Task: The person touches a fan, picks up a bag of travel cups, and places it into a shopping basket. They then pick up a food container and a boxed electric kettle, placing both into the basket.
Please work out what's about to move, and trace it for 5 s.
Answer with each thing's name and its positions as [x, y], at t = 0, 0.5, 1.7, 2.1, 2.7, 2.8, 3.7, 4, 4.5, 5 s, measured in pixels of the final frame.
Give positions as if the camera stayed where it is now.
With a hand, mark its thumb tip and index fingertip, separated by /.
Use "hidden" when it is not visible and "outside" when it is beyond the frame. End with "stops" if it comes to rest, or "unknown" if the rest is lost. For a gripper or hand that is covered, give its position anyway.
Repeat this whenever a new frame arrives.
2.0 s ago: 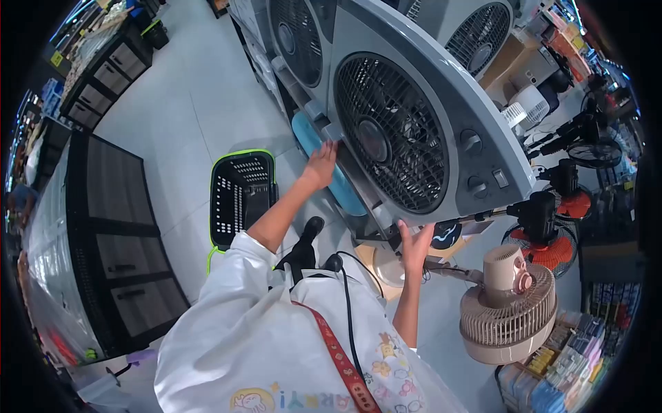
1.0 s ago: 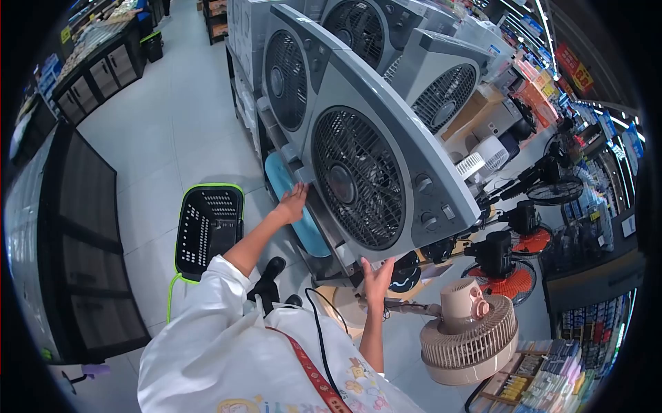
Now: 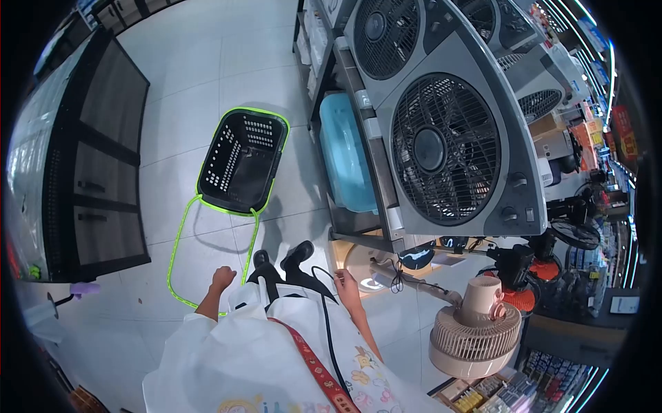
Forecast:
left hand: [235, 272]/[231, 275] [230, 282]/[227, 286] [231, 277]/[228, 282] [240, 272]/[236, 275] [249, 263]/[244, 266] [255, 258]/[249, 260] [278, 237]/[269, 240] [282, 235]/[273, 239] [282, 225]/[274, 229] [278, 229]/[270, 231]
right hand: [337, 277]/[338, 272] [315, 301]/[316, 298] [318, 306]/[318, 303] [319, 305]/[319, 302] [331, 297]/[330, 294] [332, 293]/[332, 290] [342, 284]/[341, 281] [341, 284]/[339, 282] [343, 278]/[342, 277] [340, 278]/[338, 277]

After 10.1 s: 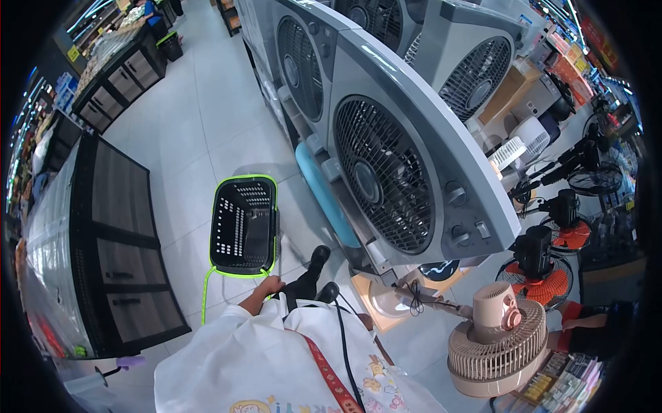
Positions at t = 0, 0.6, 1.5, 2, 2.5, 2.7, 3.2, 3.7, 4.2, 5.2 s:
left hand: [285, 284]/[279, 285] [284, 285]/[278, 285] [286, 280]/[280, 283] [281, 283]/[276, 285] [256, 308]/[253, 312] [250, 325]/[249, 330] [245, 354]/[245, 354] [251, 373]/[247, 360] [241, 366]/[241, 364] [251, 284]/[246, 283]
right hand: [352, 317]/[354, 316] [351, 320]/[352, 317] [380, 302]/[379, 299] [405, 263]/[426, 254] [402, 261]/[426, 248] [400, 265]/[425, 253] [360, 311]/[368, 305] [308, 344]/[312, 336] [294, 349]/[296, 343] [387, 285]/[403, 279]

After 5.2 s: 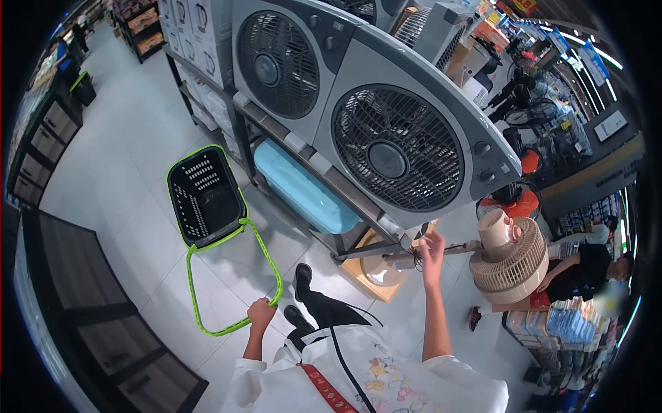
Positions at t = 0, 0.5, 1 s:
left hand: [275, 305]/[269, 307] [266, 286]/[258, 286] [270, 277]/[264, 279]
right hand: [424, 242]/[431, 233] [463, 202]/[467, 195] [462, 204]/[463, 202]

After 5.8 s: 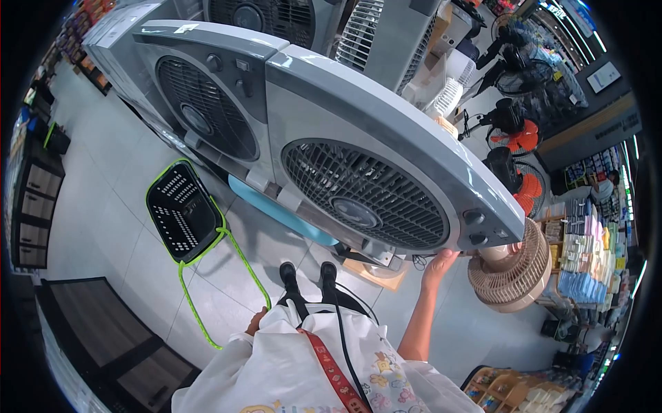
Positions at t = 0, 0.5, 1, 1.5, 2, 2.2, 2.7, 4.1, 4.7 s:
right hand: [449, 252]/[453, 233] [448, 252]/[457, 232] [450, 253]/[452, 234] [448, 253]/[454, 233] [449, 254]/[453, 232] [449, 253]/[451, 232] [442, 251]/[444, 233] [422, 259]/[445, 239] [366, 299]/[365, 294]

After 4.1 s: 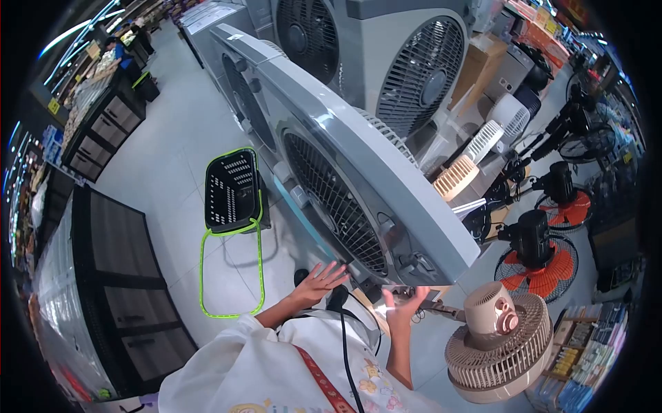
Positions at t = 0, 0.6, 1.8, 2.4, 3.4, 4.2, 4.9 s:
black shopping basket with green rim and handle: [232, 192] [232, 192] [222, 193] [223, 191] [223, 187] [219, 178] [203, 159]
left hand: [320, 286]/[345, 276] [248, 318]/[248, 301] [218, 318]/[215, 306] [223, 317]/[219, 312] [226, 270]/[224, 268] [219, 239]/[221, 246] [191, 210]/[189, 211]
right hand: [383, 290]/[415, 279] [305, 297]/[304, 291] [236, 281]/[238, 278] [246, 281]/[243, 281] [249, 250]/[250, 254] [258, 199]/[259, 203] [219, 178]/[223, 180]

